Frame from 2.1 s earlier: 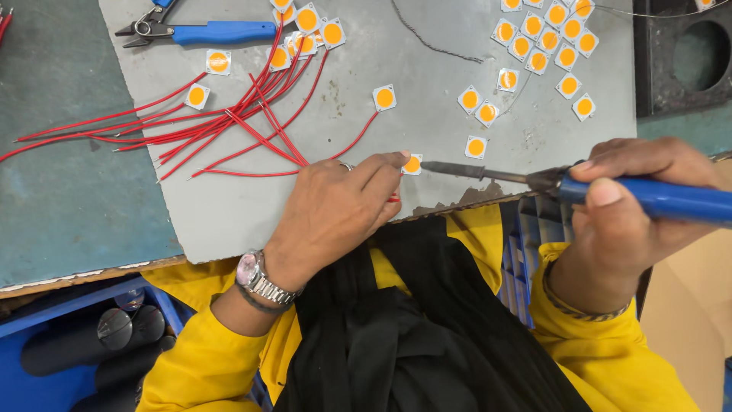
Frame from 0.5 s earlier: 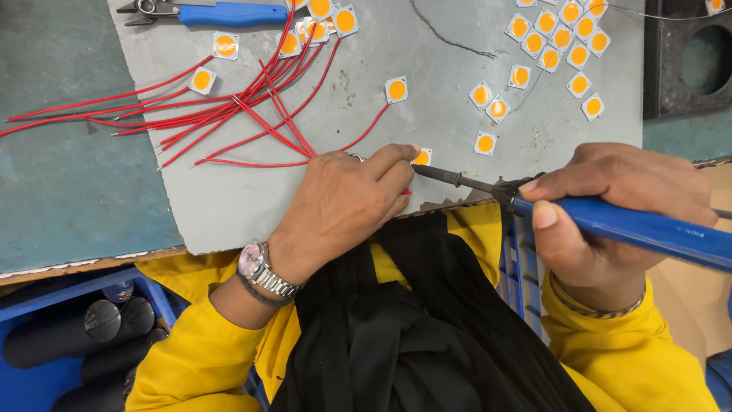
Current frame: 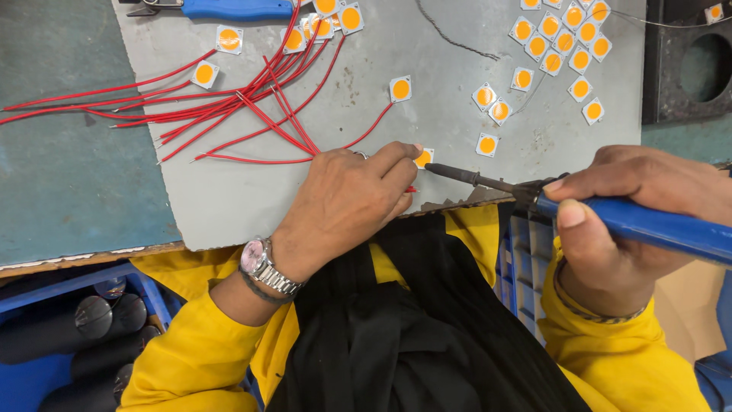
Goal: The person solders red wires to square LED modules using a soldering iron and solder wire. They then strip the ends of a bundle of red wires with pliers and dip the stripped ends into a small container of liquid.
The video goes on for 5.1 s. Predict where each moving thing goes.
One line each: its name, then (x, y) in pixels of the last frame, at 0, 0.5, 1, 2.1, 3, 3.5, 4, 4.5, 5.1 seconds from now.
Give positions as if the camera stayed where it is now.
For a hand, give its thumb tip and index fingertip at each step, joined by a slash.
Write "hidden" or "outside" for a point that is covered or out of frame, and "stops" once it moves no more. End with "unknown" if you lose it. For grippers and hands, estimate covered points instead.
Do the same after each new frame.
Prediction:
blue soldering iron: (583, 212) (579, 213) (577, 213) (580, 208) (584, 205) (578, 204) (596, 204) (592, 145) (481, 124)
square LED module with red wire: (400, 88) (400, 88) (400, 88) (400, 88) (400, 88) (400, 88) (400, 88) (382, 63) (355, 37)
square LED module: (423, 158) (423, 157) (423, 158) (422, 156) (423, 153) (424, 153) (425, 153) (432, 111) (400, 56)
square LED module: (487, 144) (487, 144) (487, 144) (487, 144) (487, 144) (487, 144) (487, 144) (487, 144) (444, 155)
left hand: (406, 190)/(396, 176) (407, 191)/(396, 175) (409, 191)/(398, 174) (407, 189)/(397, 173) (406, 191)/(399, 171) (408, 190)/(398, 170) (407, 190)/(397, 172) (391, 170)/(390, 125) (382, 150)/(390, 127)
right hand: (556, 191)/(564, 176) (555, 192)/(562, 181) (545, 197)/(555, 188) (558, 188)/(565, 177) (561, 183)/(565, 175) (541, 191)/(548, 178) (585, 185)/(588, 176) (563, 170)/(583, 142) (439, 163)/(467, 136)

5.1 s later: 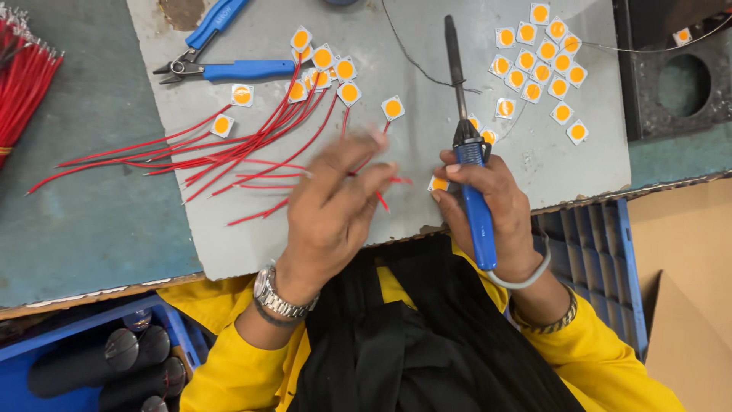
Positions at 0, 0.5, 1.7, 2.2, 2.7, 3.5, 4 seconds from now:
blue soldering iron: (470, 154) (476, 157) (589, 242) (566, 240) (570, 245) (523, 104) (472, 146)
square LED module: (439, 184) (437, 185) (428, 188) (429, 187) (429, 189) (390, 102) (376, 95)
square LED module: (470, 125) (470, 125) (470, 125) (470, 125) (470, 125) (470, 125) (431, 171)
left hand: (380, 184)/(384, 165) (397, 201)/(394, 180) (413, 220)/(404, 202) (414, 218)/(404, 200) (415, 222)/(413, 196) (383, 167)/(381, 149) (403, 194)/(402, 179)
right hand: (436, 192)/(457, 166) (442, 193)/(462, 168) (600, 232)/(601, 221) (530, 217)/(539, 212) (533, 223)/(543, 214) (508, 138)/(508, 114) (444, 182)/(463, 156)

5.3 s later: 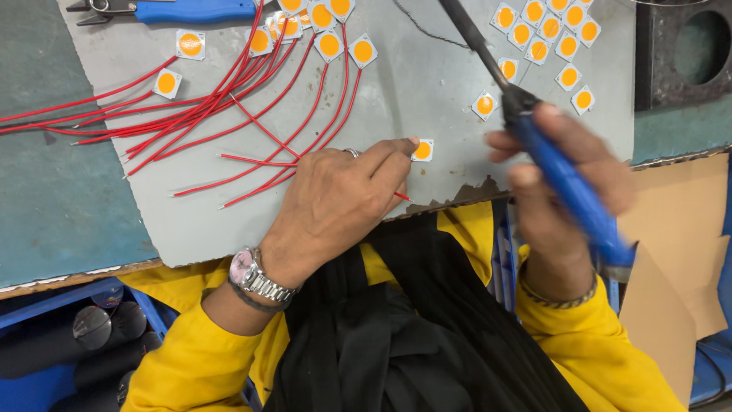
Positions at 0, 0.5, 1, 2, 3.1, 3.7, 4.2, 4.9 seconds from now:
blue soldering iron: (538, 140) (579, 194) (577, 226) (592, 213) (588, 212) (550, 87) (491, 116) (471, 128)
square LED module: (422, 150) (422, 149) (421, 149) (420, 149) (420, 151) (383, 50) (382, 60) (382, 60)
square LED module: (485, 105) (485, 105) (485, 105) (485, 105) (485, 105) (485, 105) (444, 141) (425, 155)
left hand: (393, 174)/(399, 154) (390, 176)/(392, 165) (388, 176)/(393, 167) (393, 173)/(394, 168) (395, 178)/(393, 170) (379, 141)/(374, 117) (389, 160)/(386, 142) (405, 178)/(406, 158)
right hand: (516, 167)/(544, 121) (591, 182)/(598, 181) (549, 194)/(561, 194) (577, 191)/(585, 183) (585, 197)/(591, 189) (525, 111)/(527, 92) (455, 151)/(476, 125) (438, 167)/(453, 138)

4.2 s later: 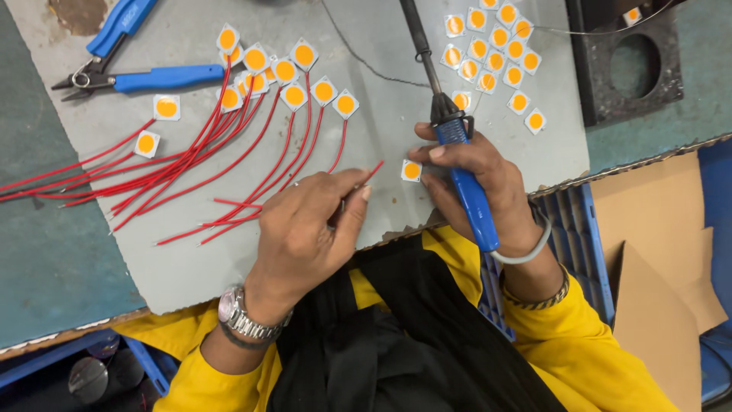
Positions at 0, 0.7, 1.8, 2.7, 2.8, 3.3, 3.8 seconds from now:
blue soldering iron: (454, 143) (438, 155) (568, 200) (546, 224) (547, 230) (543, 221) (542, 235)
square LED module: (412, 171) (398, 184) stops
left hand: (364, 192)/(358, 177) (382, 206)/(381, 188) (379, 203)/(374, 193) (375, 209)/(369, 202) (375, 208)/(369, 203) (375, 209)/(371, 202) (379, 210)/(375, 201)
right hand: (427, 177)/(439, 154) (414, 192)/(421, 166) (586, 187)/(596, 181) (531, 207)/(551, 202) (531, 209)/(552, 205) (531, 206)/(547, 203) (524, 217)/(536, 210)

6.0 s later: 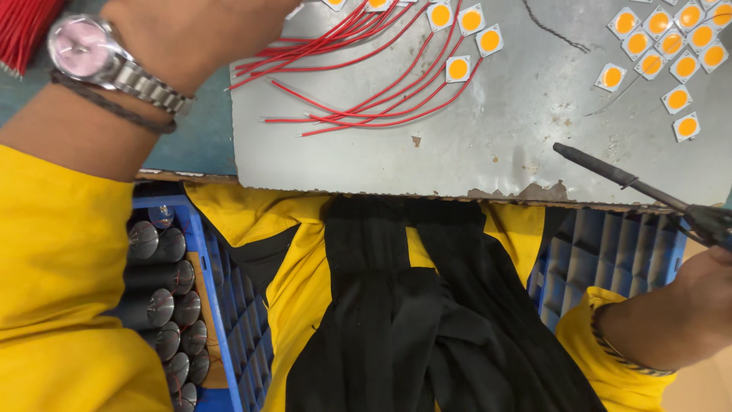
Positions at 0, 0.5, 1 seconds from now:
bunch of red-wired LED modules: hidden (380, 44) (422, 61)

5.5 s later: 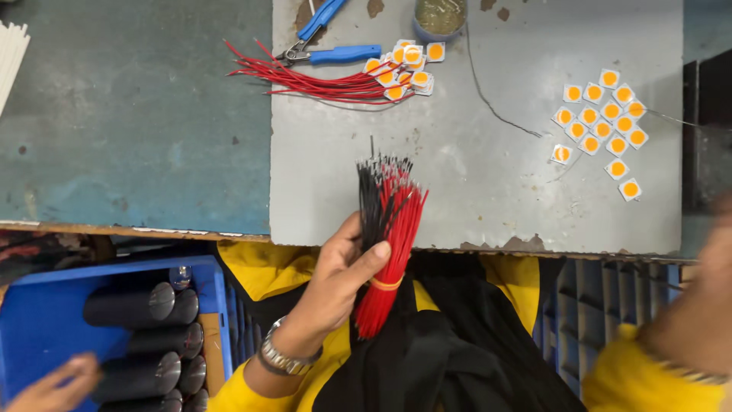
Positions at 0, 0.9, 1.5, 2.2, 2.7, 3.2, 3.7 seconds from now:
banded bundle of red and black wires: (387, 243) (380, 233) (382, 234) (384, 229) (380, 232) (369, 235) (366, 236)
left hand: (382, 245)/(392, 216) (378, 235)/(384, 204) (385, 238)/(386, 205) (386, 235)/(387, 200) (388, 238)/(383, 206) (364, 239)/(375, 215) (358, 245)/(366, 219)
right hand: (692, 214)/(683, 203) (397, 233)/(403, 218) (400, 232)/(404, 219) (410, 224)/(409, 214) (406, 223)/(405, 218) (399, 228)/(391, 213) (390, 239)/(392, 211)

